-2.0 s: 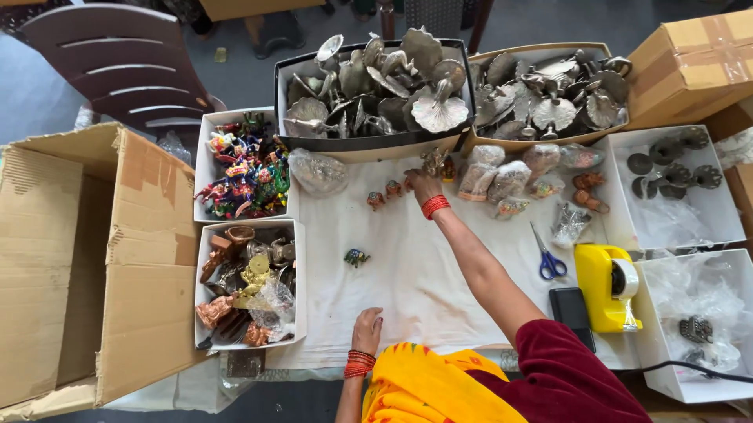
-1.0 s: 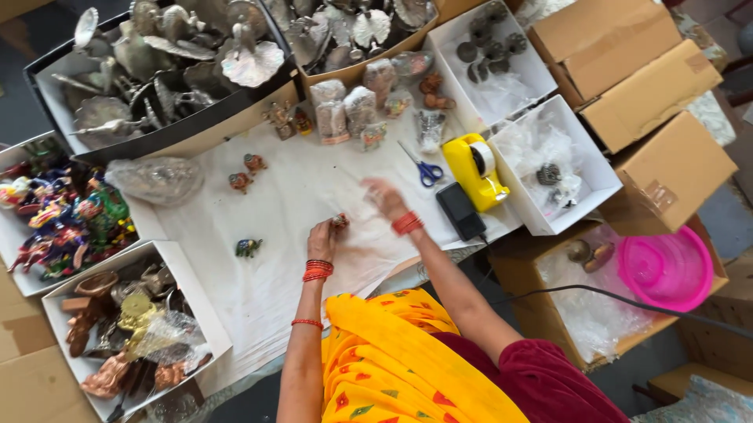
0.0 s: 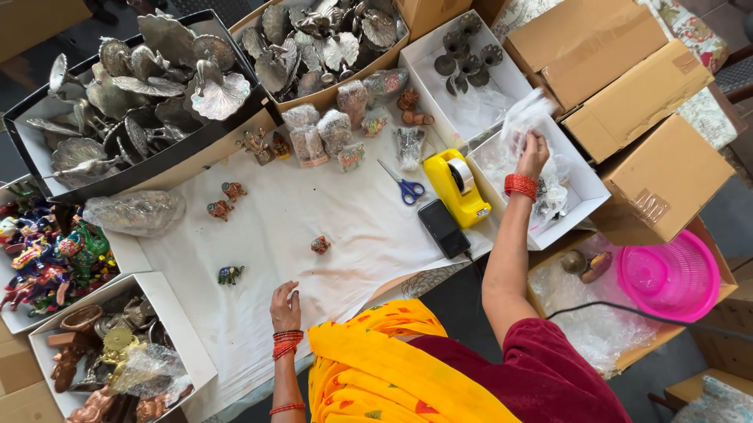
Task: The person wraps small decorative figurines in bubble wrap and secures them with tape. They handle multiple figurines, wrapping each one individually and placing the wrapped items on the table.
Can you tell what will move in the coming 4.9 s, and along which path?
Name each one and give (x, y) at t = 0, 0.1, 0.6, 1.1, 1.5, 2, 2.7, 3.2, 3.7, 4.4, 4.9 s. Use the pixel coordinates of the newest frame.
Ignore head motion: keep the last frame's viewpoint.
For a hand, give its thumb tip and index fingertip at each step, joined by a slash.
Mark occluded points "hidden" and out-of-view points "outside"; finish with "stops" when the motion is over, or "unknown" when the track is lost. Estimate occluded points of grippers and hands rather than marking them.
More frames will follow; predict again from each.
small painted elephant figurine: (320, 244) (320, 244) (320, 244) (320, 244) (320, 244) (320, 244) (320, 244) (320, 244) (320, 244) (320, 255) (334, 219)
small clear bubble wrap sheet: (526, 120) (500, 121) (197, 365) outside outside (118, 410) (133, 414) (143, 415) (195, 384) stops
left hand: (294, 292)/(295, 282) (297, 290)/(296, 281) (300, 244)/(299, 239) (277, 256)/(281, 254) (296, 255)/(254, 255) (283, 254)/(283, 259) (290, 250)/(281, 262) (288, 261)/(271, 264) (277, 293)/(273, 290) (287, 311)/(292, 289) (282, 298)/(281, 273)
right hand: (531, 131)/(527, 128) (510, 132)/(506, 124) (319, 231)/(313, 235) (314, 235)/(308, 236) (307, 252)/(303, 246) (310, 251)/(306, 246) (318, 244)/(314, 240) (322, 246)/(318, 241) (332, 261)/(330, 261) (314, 263)/(307, 246) (332, 212)/(330, 215)

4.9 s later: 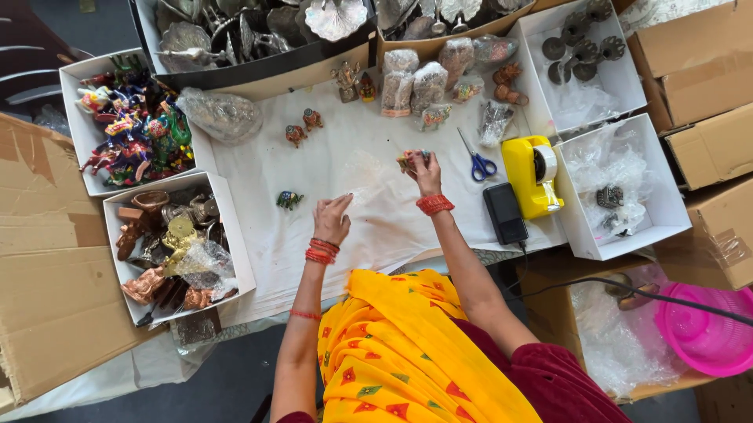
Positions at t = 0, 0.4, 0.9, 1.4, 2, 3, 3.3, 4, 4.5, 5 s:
small painted elephant figurine: (411, 161) (443, 178) (505, 181) (411, 216) (420, 212) (441, 218) (437, 208) (415, 199) (412, 201) (402, 213)
small clear bubble wrap sheet: (372, 202) (372, 202) (386, 203) (396, 204) (398, 198) (417, 210) (412, 210) (415, 195) (411, 200) (402, 203)
left hand: (347, 218)/(353, 194) (385, 231)/(401, 216) (441, 202)/(456, 182) (358, 212)/(363, 189) (361, 211)/(368, 187) (379, 222)/(374, 202) (382, 228)/(370, 200) (381, 227)/(376, 192) (380, 230)/(376, 194) (377, 230)/(368, 194)
right hand: (417, 150)/(413, 153) (462, 165)/(451, 165) (528, 173)/(514, 168) (409, 200)/(407, 208) (421, 195)/(416, 200) (443, 202)/(438, 209) (434, 195)/(436, 203) (410, 203)/(415, 196) (407, 192)/(409, 201) (393, 209)/(403, 203)

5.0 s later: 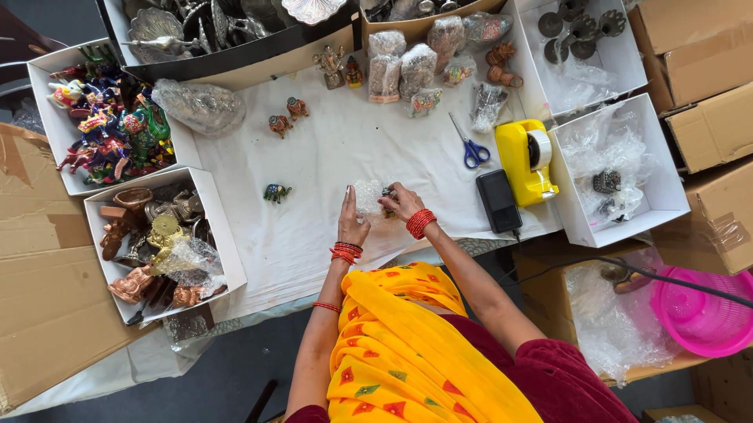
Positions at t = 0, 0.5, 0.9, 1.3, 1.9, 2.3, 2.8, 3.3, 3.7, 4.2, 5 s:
small painted elephant figurine: (388, 202) (389, 206) (386, 207) (386, 207) (381, 206) (380, 206) (384, 207) (403, 197) (406, 197) (386, 204) (384, 205)
small clear bubble wrap sheet: (373, 200) (379, 206) (392, 206) (389, 207) (377, 201) (377, 200) (379, 209) stops
left hand: (363, 220)/(351, 185) (368, 219)/(357, 183) (373, 220)/(366, 182) (372, 223)/(365, 185) (376, 219)/(367, 184) (378, 218)/(359, 184) (364, 226)/(345, 194) (367, 225)/(348, 193) stops
right hand: (378, 199)/(389, 191) (389, 225)/(392, 189) (396, 221)/(416, 191) (397, 204)/(400, 196) (384, 218)/(376, 206) (386, 224)/(376, 209) (423, 201)/(432, 187) (400, 209)/(407, 194) (400, 209)/(413, 194) (373, 214)/(386, 201) (380, 216)/(393, 205)

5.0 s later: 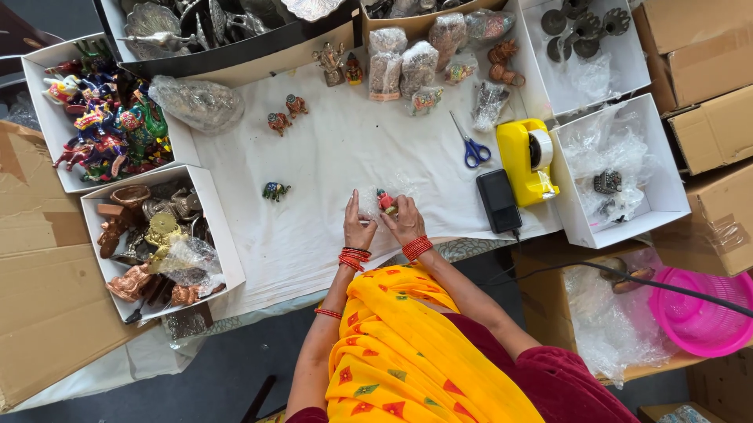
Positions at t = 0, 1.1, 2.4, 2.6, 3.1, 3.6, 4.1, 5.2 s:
small clear bubble wrap sheet: (380, 206) (396, 200) (369, 203) (370, 200) (371, 200) (377, 207) stops
left hand: (372, 221)/(354, 188) (393, 213)/(375, 176) (368, 216)/(359, 206) (373, 211)/(363, 198) (380, 204)/(371, 191) (374, 208)/(373, 197) (378, 215)/(376, 200) (374, 217)/(362, 197)
right hand: (382, 213)/(395, 202) (406, 203)/(421, 185) (384, 220)/(372, 204) (386, 222)/(374, 203) (387, 231)/(376, 214) (392, 237)/(375, 215) (391, 208)/(394, 204) (394, 190)/(391, 190)

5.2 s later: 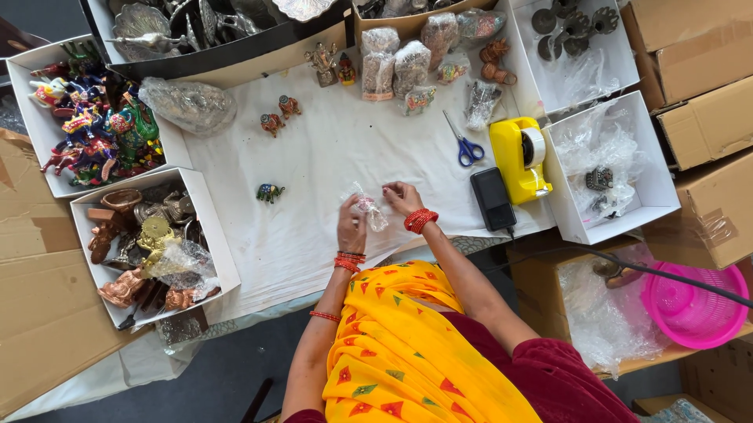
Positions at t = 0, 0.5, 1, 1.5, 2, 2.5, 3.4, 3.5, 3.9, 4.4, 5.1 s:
small painted elephant figurine: (366, 206) (371, 205) (381, 193) (379, 192) (377, 194) (377, 194) (379, 192) stops
small clear bubble wrap sheet: (369, 209) (372, 211) (382, 191) (380, 190) (377, 193) (377, 192) (379, 191) (379, 190) (380, 189) stops
left hand: (368, 216)/(356, 196) (369, 207)/(358, 201) (382, 202)/(379, 189) (376, 190)/(374, 179) (374, 191)/(373, 186) (375, 195)/(374, 185) (374, 205)/(383, 190) (373, 206)/(381, 190) (371, 211)/(384, 195) (383, 194)/(381, 176) (385, 198)/(383, 182)
right hand: (387, 188)/(385, 188) (376, 201)/(374, 194) (386, 195)/(381, 179) (383, 190)/(379, 183) (381, 196)/(380, 188) (390, 207)/(377, 192) (391, 193)/(392, 181) (386, 189)/(386, 175) (387, 188)/(383, 182) (389, 189)/(387, 182) (551, 188)/(549, 193)

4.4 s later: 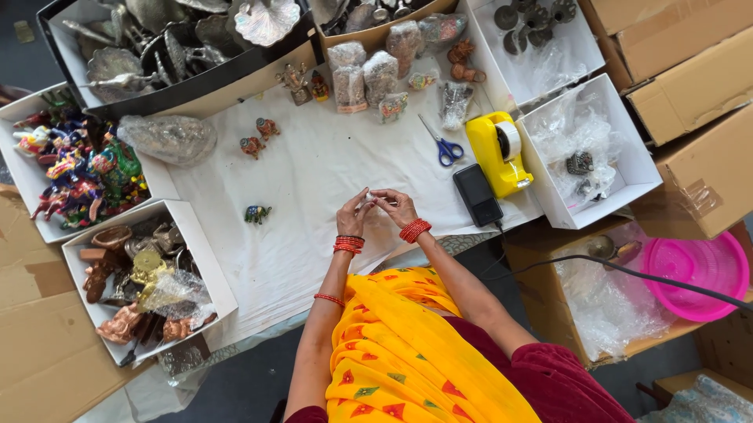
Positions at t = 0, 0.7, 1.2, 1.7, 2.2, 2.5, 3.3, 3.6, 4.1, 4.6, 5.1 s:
right hand: (377, 198)/(374, 191) (538, 179)/(536, 184) (527, 177)/(539, 170) (523, 174)/(526, 171) (531, 161)/(531, 162) (532, 167)/(545, 163) (532, 163)/(535, 168) (532, 169)/(536, 173) (534, 172)/(534, 177) (535, 183)/(535, 183) (528, 190)/(528, 189)

